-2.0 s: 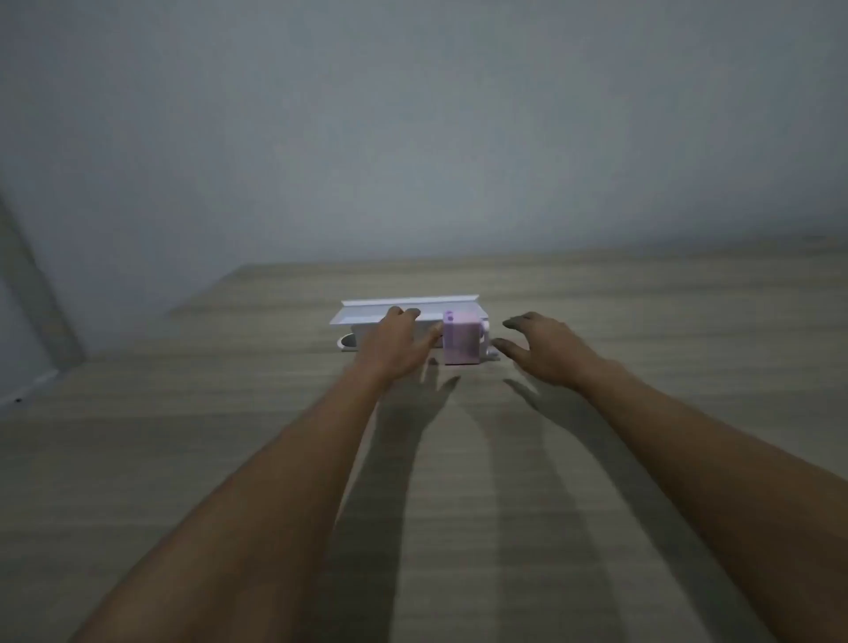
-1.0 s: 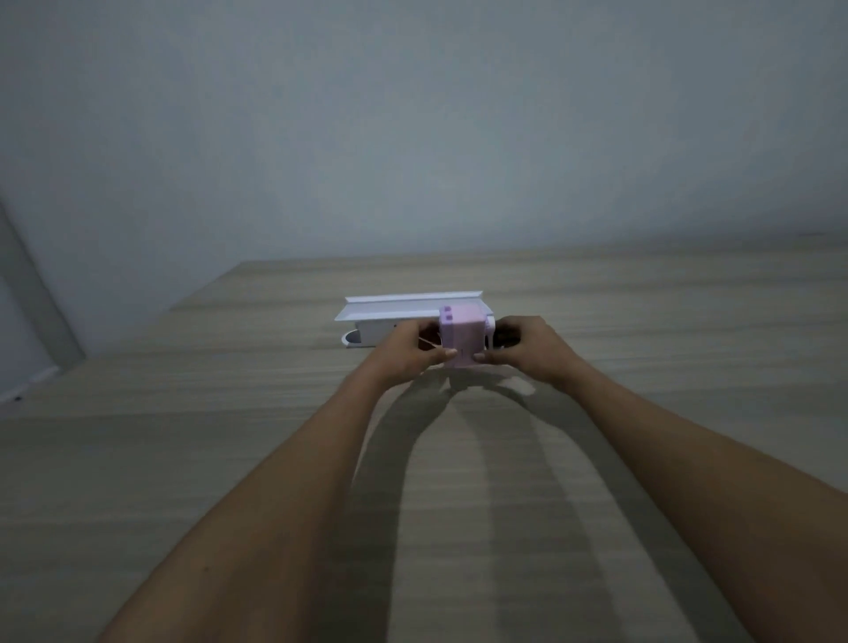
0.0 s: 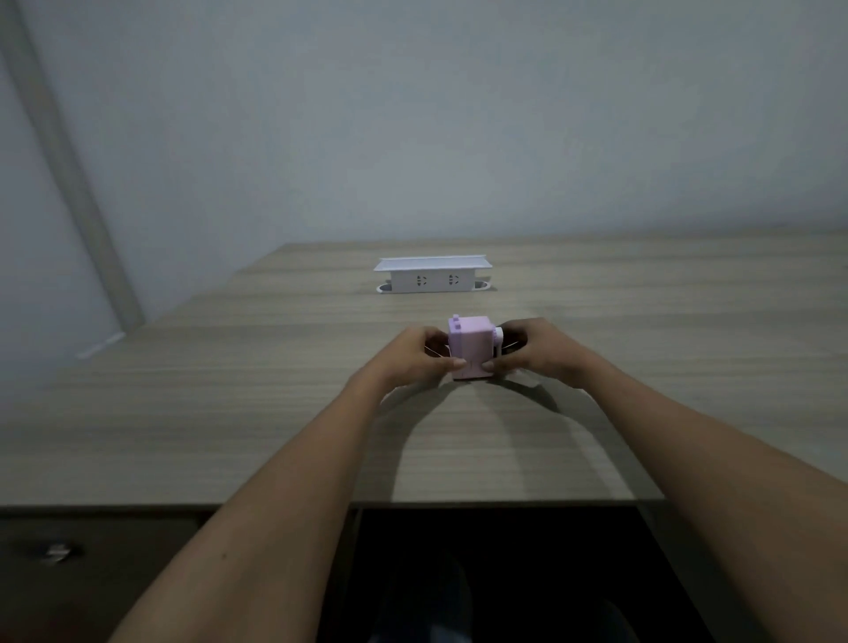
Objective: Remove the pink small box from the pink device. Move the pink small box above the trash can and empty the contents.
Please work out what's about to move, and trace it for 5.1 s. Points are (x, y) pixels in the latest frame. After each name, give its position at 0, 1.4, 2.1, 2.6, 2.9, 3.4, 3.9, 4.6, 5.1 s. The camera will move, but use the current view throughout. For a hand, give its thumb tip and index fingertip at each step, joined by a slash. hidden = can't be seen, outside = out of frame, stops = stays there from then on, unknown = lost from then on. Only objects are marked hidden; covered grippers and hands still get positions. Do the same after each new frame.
small pink box: hidden (416, 349) (508, 267) (710, 286) outside outside outside outside outside
left hand: (462, 363)/(458, 348) (407, 362)/(397, 334) (495, 282)/(487, 260) (694, 308)/(679, 281) outside outside outside outside outside
right hand: (491, 372)/(490, 350) (488, 367)/(486, 340) (528, 276)/(529, 256) (740, 302)/(731, 274) outside outside outside outside unknown

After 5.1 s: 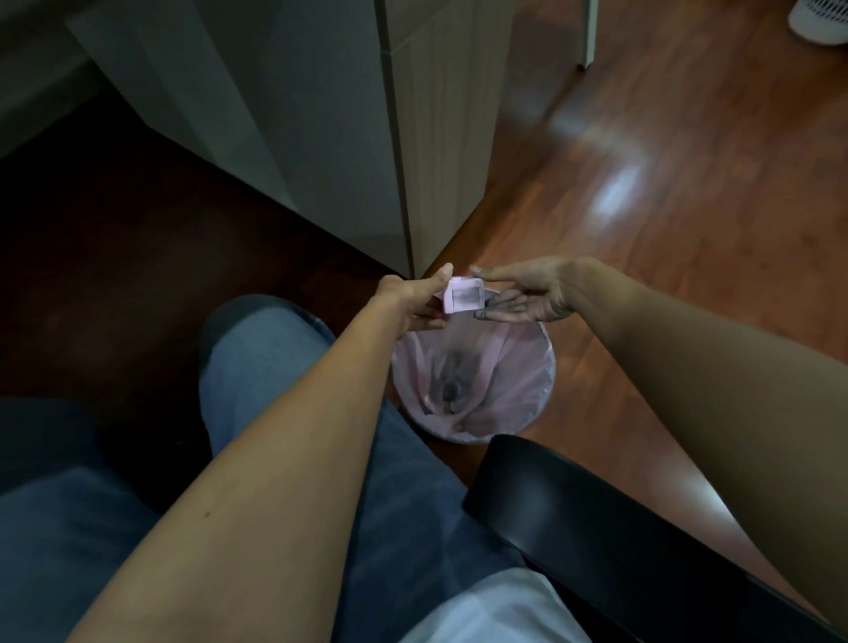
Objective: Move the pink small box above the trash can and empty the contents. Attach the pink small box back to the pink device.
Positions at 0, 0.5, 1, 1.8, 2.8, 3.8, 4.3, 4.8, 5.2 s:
small pink box: (464, 294) (451, 256) (415, 120) outside hidden outside hidden hidden hidden
left hand: (456, 270)/(441, 297) (445, 272)/(423, 249) (407, 160)/(390, 109) outside unknown

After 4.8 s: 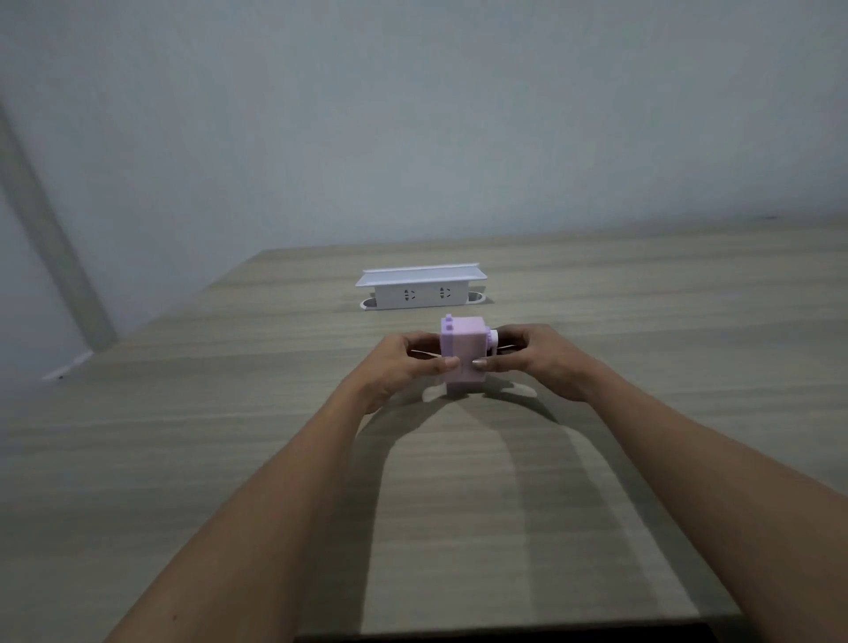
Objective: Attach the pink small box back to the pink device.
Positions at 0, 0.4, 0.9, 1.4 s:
pink pencil sharpener: (465, 346) (469, 300) (465, 292) (464, 290)
left hand: (453, 364)/(455, 343) (458, 313)/(459, 298) (457, 304)/(453, 294) (451, 302)/(435, 289)
right hand: (481, 368)/(476, 346) (481, 315)/(476, 300) (474, 303)/(470, 293) (477, 293)/(488, 284)

